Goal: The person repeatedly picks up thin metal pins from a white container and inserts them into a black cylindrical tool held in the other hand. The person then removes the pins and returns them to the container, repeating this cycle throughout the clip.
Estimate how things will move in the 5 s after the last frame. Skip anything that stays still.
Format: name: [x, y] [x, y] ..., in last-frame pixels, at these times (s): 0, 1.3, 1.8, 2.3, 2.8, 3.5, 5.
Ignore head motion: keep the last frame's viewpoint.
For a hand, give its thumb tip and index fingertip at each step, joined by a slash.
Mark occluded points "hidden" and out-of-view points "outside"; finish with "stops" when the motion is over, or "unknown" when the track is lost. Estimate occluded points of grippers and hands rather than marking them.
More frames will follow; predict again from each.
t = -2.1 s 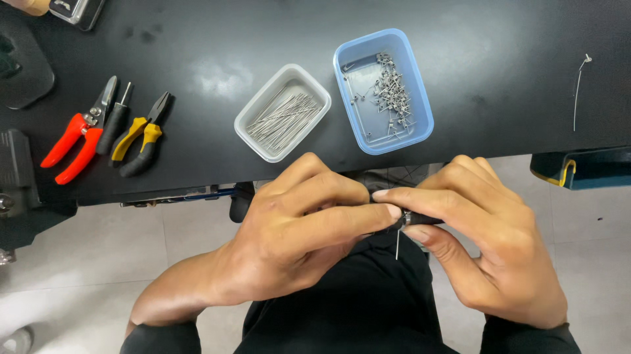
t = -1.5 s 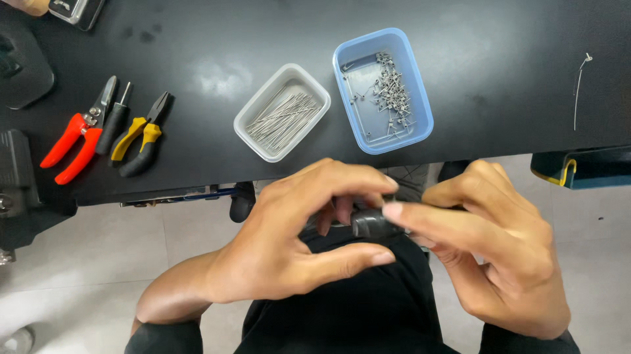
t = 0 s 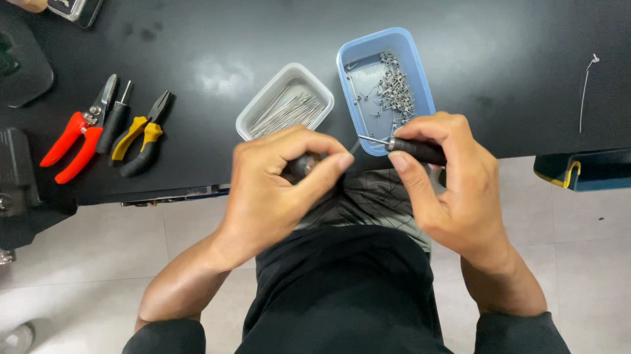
black-handled tool with thin metal rod: [416, 149] [447, 205] [439, 214] [447, 212] [448, 216] [455, 222] [413, 188]
black cylindrical winding tool: [304, 166] [393, 208] [383, 210] [382, 211] [382, 217] [381, 230] [328, 199]
thin metal pin: [356, 147] [420, 202] [407, 175] [414, 199] [419, 228] [415, 240] hidden
left hand: [347, 155]/[342, 162] [394, 230]/[396, 192] [386, 218]/[376, 212] [388, 229]/[382, 204] [391, 242]/[391, 207] [387, 227]/[408, 217] [378, 199]/[377, 198]
right hand: [399, 155]/[406, 134] [420, 210]/[423, 187] [423, 220]/[418, 204] [420, 222]/[431, 192] [424, 228]/[428, 197] [424, 234]/[430, 210] [399, 198]/[398, 175]

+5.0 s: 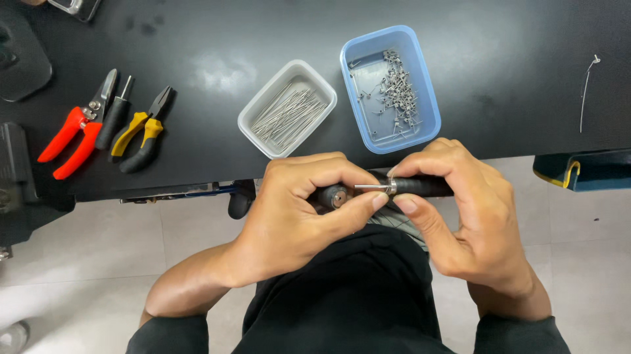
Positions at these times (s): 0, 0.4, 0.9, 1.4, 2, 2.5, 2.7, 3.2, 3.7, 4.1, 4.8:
black-handled tool with thin metal rod: [416, 186] [426, 195] [434, 194] [432, 195] [427, 215] [435, 221] [440, 225] [452, 217] [453, 155] [420, 153] [433, 152]
black cylindrical winding tool: [331, 197] [373, 192] [386, 193] [375, 201] [381, 212] [389, 217] [384, 212] [382, 217] hidden hidden [312, 193]
thin metal pin: [388, 189] [392, 178] [407, 235] [400, 230] [406, 217] [411, 207] [413, 203] [409, 230] hidden hidden hidden
left hand: [382, 197]/[380, 196] [389, 210]/[410, 153] [375, 201]/[396, 193] [383, 217]/[386, 189] [391, 244]/[401, 190] [397, 239]/[407, 191] [395, 223]/[391, 220] [389, 241]/[402, 202] [291, 116]/[278, 109] [287, 116]/[272, 120] [361, 185]/[358, 194]
right hand: [402, 196]/[401, 173] [393, 198]/[417, 179] [413, 205]/[389, 149] [411, 206]/[391, 163] [429, 220]/[401, 187] [434, 224]/[409, 194] [429, 229]/[425, 212] [426, 230]/[428, 202] [430, 156]/[439, 143] [399, 156]/[405, 142] [409, 158]/[430, 135]

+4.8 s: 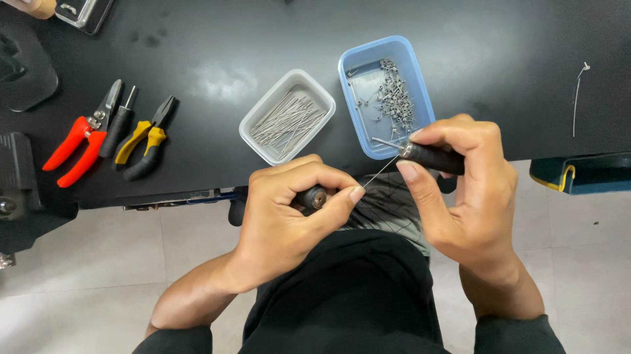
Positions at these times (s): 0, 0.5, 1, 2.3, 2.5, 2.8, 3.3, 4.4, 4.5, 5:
black-handled tool with thin metal rod: [429, 156] [431, 195] [448, 218] [434, 221] [432, 212] [442, 206] [445, 211] [468, 151] [472, 146] [421, 154]
black cylindrical winding tool: [312, 198] [332, 227] [342, 243] [384, 217] [394, 207] [378, 209] [380, 214] [321, 153] [289, 129] [308, 170]
thin metal pin: [381, 172] [393, 205] [407, 228] [398, 185] [406, 244] [411, 182] [413, 232] hidden hidden hidden
left hand: [359, 189]/[356, 198] [377, 216]/[370, 224] [392, 241]/[381, 243] [388, 216]/[374, 221] [382, 214]/[399, 212] [384, 225]/[375, 206] [383, 237]/[384, 202] [336, 167]/[333, 139] [293, 136]/[305, 105] [355, 161]/[349, 168]
right hand: [405, 163]/[425, 139] [414, 206]/[418, 180] [425, 230]/[434, 201] [420, 225]/[411, 210] [423, 215]/[390, 190] [416, 221]/[422, 190] [421, 225]/[413, 181] [446, 151]/[454, 138] [452, 146]/[458, 133] [403, 158]/[412, 138]

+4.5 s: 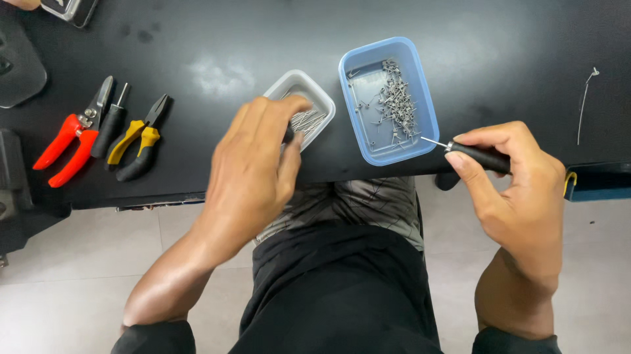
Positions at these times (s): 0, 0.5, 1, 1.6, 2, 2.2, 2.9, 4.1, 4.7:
black-handled tool with thin metal rod: [477, 155] [425, 165] [423, 208] [442, 216] [429, 216] [433, 216] [448, 217] [445, 223] [472, 158]
black cylindrical winding tool: [289, 135] [308, 180] [338, 213] [393, 211] [388, 211] [388, 213] [390, 224] [375, 228] [351, 211]
thin metal pin: hidden hidden [394, 208] [417, 191] [404, 255] [395, 185] [414, 248] hidden hidden
left hand: [293, 141]/[306, 111] [356, 172]/[350, 178] [388, 218]/[382, 217] [384, 189]/[359, 231] [385, 227]/[402, 211] [384, 218]/[375, 231] [396, 245]/[401, 211] [386, 246]/[401, 220] [292, 138]/[287, 113]
right hand: [456, 154]/[463, 141] [405, 168]/[416, 147] [409, 217]/[407, 195] [412, 209]/[433, 197] [419, 223]/[389, 190] [418, 219]/[392, 212] [430, 231]/[408, 178] [418, 235]/[422, 209] [448, 156]/[456, 146]

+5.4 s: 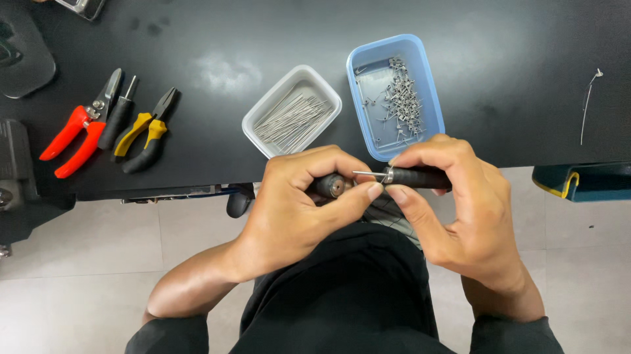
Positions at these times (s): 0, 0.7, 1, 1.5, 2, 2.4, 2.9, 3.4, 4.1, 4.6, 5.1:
black-handled tool with thin metal rod: [415, 177] [423, 193] [443, 202] [448, 205] [453, 209] [458, 213] [463, 221] [459, 226] [454, 162] [416, 166] [421, 195]
black cylindrical winding tool: [330, 185] [386, 190] [397, 198] [389, 216] [386, 221] [382, 214] [385, 213] [389, 225] [347, 197] [322, 180] [359, 192]
thin metal pin: [385, 180] [399, 183] [415, 171] [406, 173] [407, 187] [414, 193] [415, 203] hidden hidden hidden hidden
thin metal pin: hidden hidden hidden hidden hidden hidden hidden hidden hidden [381, 167] [394, 185]
left hand: [376, 188]/[371, 190] [373, 227]/[413, 162] [394, 200]/[384, 204] [388, 209]/[386, 208] [383, 200]/[343, 232] [398, 234]/[397, 212] [401, 229]/[401, 222] [400, 244]/[417, 211] [287, 113]/[276, 125] [370, 175]/[366, 180] [365, 207]/[382, 161]
right hand: [392, 186]/[403, 164] [400, 201]/[418, 177] [412, 198]/[431, 190] [419, 215]/[400, 204] [425, 219]/[406, 213] [428, 221]/[407, 216] [433, 224]/[410, 219] [436, 235]/[435, 209] [431, 162]/[440, 149] [390, 174]/[407, 149] [383, 196]/[408, 182]

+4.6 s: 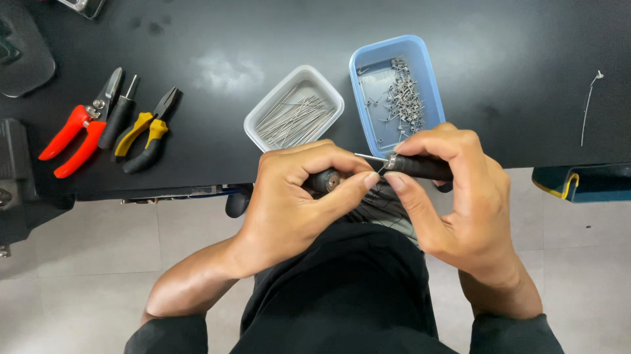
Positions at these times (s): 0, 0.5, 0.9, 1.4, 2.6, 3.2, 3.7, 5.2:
black-handled tool with thin metal rod: [418, 166] [423, 196] [440, 204] hidden [443, 223] [459, 221] [479, 152] [440, 199]
black cylindrical winding tool: [324, 181] [362, 193] [396, 198] hidden [395, 228] [389, 221] [312, 140] [363, 194]
thin metal pin: [384, 167] [396, 185] [409, 172] [400, 178] [414, 236] hidden hidden hidden
left hand: [372, 176]/[368, 180] [368, 207]/[385, 162] [389, 196]/[376, 208] [386, 209]/[377, 228] [393, 227]/[409, 211] [400, 236]/[419, 210] [323, 149]/[333, 125] [363, 213]/[385, 171]
right hand: [392, 174]/[410, 149] [385, 197]/[410, 182] [408, 197]/[427, 187] [418, 216]/[399, 212] [431, 229]/[403, 192] [428, 233]/[438, 206] [456, 151]/[465, 138] [402, 196]/[429, 181]

